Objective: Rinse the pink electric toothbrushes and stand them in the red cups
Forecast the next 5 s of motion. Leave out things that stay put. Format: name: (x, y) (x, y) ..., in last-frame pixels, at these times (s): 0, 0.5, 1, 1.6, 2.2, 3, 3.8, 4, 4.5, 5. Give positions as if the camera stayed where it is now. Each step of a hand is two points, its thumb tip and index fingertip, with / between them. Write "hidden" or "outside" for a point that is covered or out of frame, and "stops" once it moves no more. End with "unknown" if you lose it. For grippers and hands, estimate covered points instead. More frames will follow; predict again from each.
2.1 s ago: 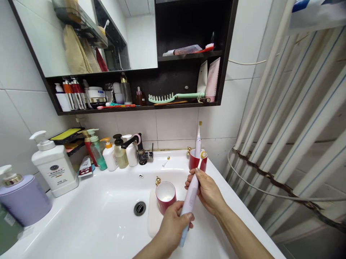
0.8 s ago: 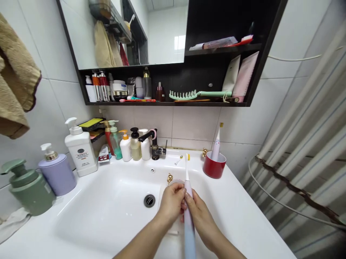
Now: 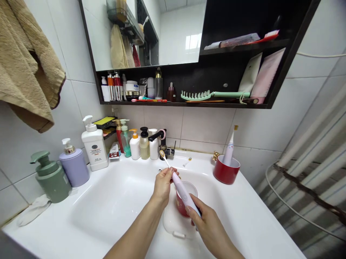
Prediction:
pink and blue electric toothbrush: (185, 198) (185, 204) (185, 208) (189, 179) (204, 153) (203, 147) stops
Hello Kitty electric toothbrush: (229, 153) (229, 153) (229, 153) (229, 153) (229, 153) (229, 153) (229, 153) (229, 153) (242, 170) (218, 177)
red cup with gold ornament: (187, 201) (187, 201) (187, 201) (187, 207) (205, 172) (206, 163) stops
red cup with gold ornament: (226, 170) (226, 170) (226, 170) (226, 170) (226, 170) (226, 170) (226, 170) (226, 170) (235, 189) (186, 204)
yellow-bristled toothbrush head: (165, 159) (168, 157) (167, 155) (191, 146) (202, 131) (202, 127) stops
white toothbrush head: (234, 132) (234, 132) (234, 132) (234, 132) (234, 132) (234, 132) (234, 132) (234, 132) (252, 139) (207, 144)
left hand: (174, 168)/(176, 171) (174, 167)/(175, 168) (173, 166)/(175, 168) (183, 208)/(188, 202) (205, 172)/(206, 170) (198, 161)/(199, 152) (192, 143)/(207, 168) (187, 155)/(200, 180) (178, 178)/(180, 186) unknown
right hand: (187, 206)/(182, 196) (185, 208)/(178, 202) (185, 207)/(180, 214) (188, 179)/(186, 177) (209, 162)/(211, 158) (211, 166)/(215, 158) (230, 149)/(222, 171) (220, 154)/(221, 167) (233, 189)/(237, 193) (190, 207)/(192, 211)

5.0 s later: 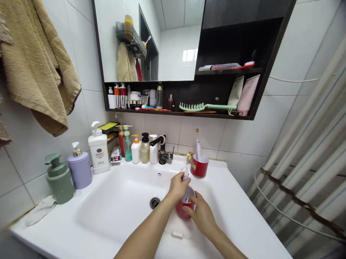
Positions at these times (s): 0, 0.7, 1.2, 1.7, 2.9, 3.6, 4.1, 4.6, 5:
Hello Kitty electric toothbrush: (211, 177) (181, 185) (183, 197) (183, 199) (182, 203) (186, 192) (187, 192) (180, 201) (180, 199)
white toothbrush head: (201, 150) (156, 154) (168, 161) (167, 163) (158, 166) (178, 163) stops
white toothbrush head: (185, 166) (185, 166) (185, 166) (185, 166) (185, 166) (185, 166) (187, 165) (163, 167) (163, 168)
right hand: (188, 206)/(189, 209) (196, 199)/(188, 191) (182, 203)/(181, 207) (182, 203)/(180, 208) (183, 209)/(181, 211) (186, 203)/(181, 199) (186, 203)/(183, 200) (182, 209)/(178, 207) (181, 208)/(178, 204)

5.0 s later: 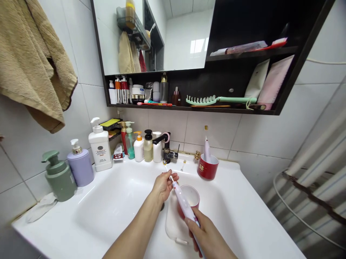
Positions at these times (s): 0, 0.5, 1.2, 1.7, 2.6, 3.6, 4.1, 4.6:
Hello Kitty electric toothbrush: (185, 206) (187, 207) (188, 209) (188, 208) (188, 209) (193, 181) (194, 187) (242, 169)
red cup with gold ornament: (189, 201) (189, 201) (189, 201) (189, 201) (189, 201) (189, 208) (196, 215) (245, 199)
white toothbrush head: (167, 168) (168, 166) (172, 164) (173, 162) (175, 163) (200, 143) (197, 161) (247, 142)
left hand: (172, 171)/(171, 172) (175, 171)/(174, 174) (177, 172)/(179, 174) (179, 171)/(181, 174) (180, 173)/(183, 175) (185, 197)/(187, 192) (193, 215)/(196, 213) (246, 194)/(247, 195)
right hand: (187, 217)/(183, 211) (188, 218)/(185, 215) (187, 214)/(183, 208) (185, 215)/(183, 207) (185, 213)/(183, 206) (191, 176)/(190, 171) (193, 187)/(192, 189) (240, 170)/(240, 173)

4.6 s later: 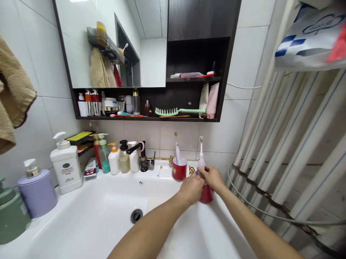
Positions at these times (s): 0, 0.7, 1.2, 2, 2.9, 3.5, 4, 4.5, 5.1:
pink and blue electric toothbrush: (178, 155) (178, 155) (164, 188) (168, 197) (160, 211) (164, 209) (163, 200) (166, 203) (155, 216)
Hello Kitty electric toothbrush: (201, 166) (201, 159) stops
red cup with gold ornament: (180, 169) (182, 170) (165, 213) (161, 208) stops
red cup with gold ornament: (205, 191) (201, 174) stops
yellow-bristled toothbrush head: (176, 138) (176, 138) (162, 163) (150, 166) (143, 175) (151, 174) (170, 167) (166, 171) (166, 171)
white toothbrush head: (159, 170) (159, 170) (159, 170) (159, 170) (159, 170) (159, 170) (160, 170) (160, 169) (142, 175)
left hand: (202, 186)/(203, 187) (179, 170)/(181, 170) (161, 212)/(167, 211) (152, 179)/(156, 179) (147, 180)/(149, 183) (154, 177)/(156, 181) (171, 172)/(169, 171) (160, 175)/(157, 175) (145, 179)/(144, 183)
right hand: (199, 167)/(199, 169) (202, 156)/(203, 154) (161, 190)/(162, 189) (162, 195)/(160, 191) (156, 211)/(153, 213) (161, 207)/(157, 210) (164, 200)/(160, 199) (165, 201)/(160, 200) (152, 218)/(149, 218)

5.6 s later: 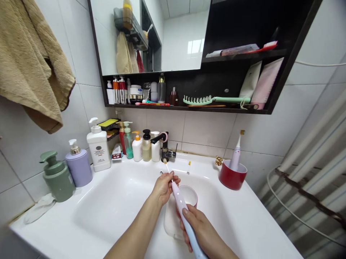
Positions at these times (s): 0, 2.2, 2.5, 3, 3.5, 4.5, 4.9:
pink and blue electric toothbrush: (184, 212) (191, 198) (189, 181) (203, 159) (205, 149) stops
red cup with gold ornament: (187, 201) (187, 201) (188, 208) (206, 181) (209, 166) (206, 165) (206, 165)
white toothbrush head: (167, 166) (194, 152) (195, 149) (205, 136) (206, 131) stops
left hand: (174, 172)/(172, 176) (180, 176)/(184, 178) (185, 216)/(191, 212) (204, 182)/(208, 184) (211, 166)/(213, 168) (214, 161)/(212, 157) (188, 165)/(200, 192)
right hand: (181, 207)/(181, 216) (193, 184)/(187, 187) (189, 177)/(187, 175) (210, 165)/(208, 161) (216, 167)/(217, 162) (232, 162)/(222, 159) (234, 161)/(229, 171)

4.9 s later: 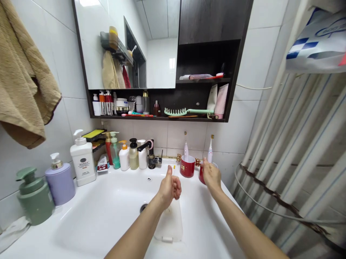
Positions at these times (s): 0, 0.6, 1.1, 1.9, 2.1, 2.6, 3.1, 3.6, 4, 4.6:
Hello Kitty electric toothbrush: (210, 155) (209, 175) (182, 190) (185, 194) (190, 215) (188, 219) (187, 214) (188, 216) (187, 222) (159, 204)
red cup with gold ornament: (205, 173) (207, 193) (175, 202) stops
white toothbrush head: (212, 140) (209, 150) (181, 165) (195, 156) (197, 169) (197, 174) (201, 173) (200, 173) (210, 175) (164, 164)
left hand: (168, 167)/(178, 187) (178, 189)/(176, 192) (178, 189)/(172, 182) (189, 187)/(183, 177) (194, 200)/(190, 195) (188, 198)/(194, 209) (189, 198)/(194, 210) (190, 199)/(194, 212) (189, 199)/(194, 213) (158, 184)/(164, 194)
right hand: (203, 160)/(201, 169) (204, 193)/(206, 191) (176, 206)/(179, 204) (194, 187)/(192, 177) (194, 186)/(186, 184) (195, 182)/(190, 184) (197, 182)/(193, 187) (196, 182)/(193, 187) (206, 179)/(202, 183) (165, 170)/(166, 169)

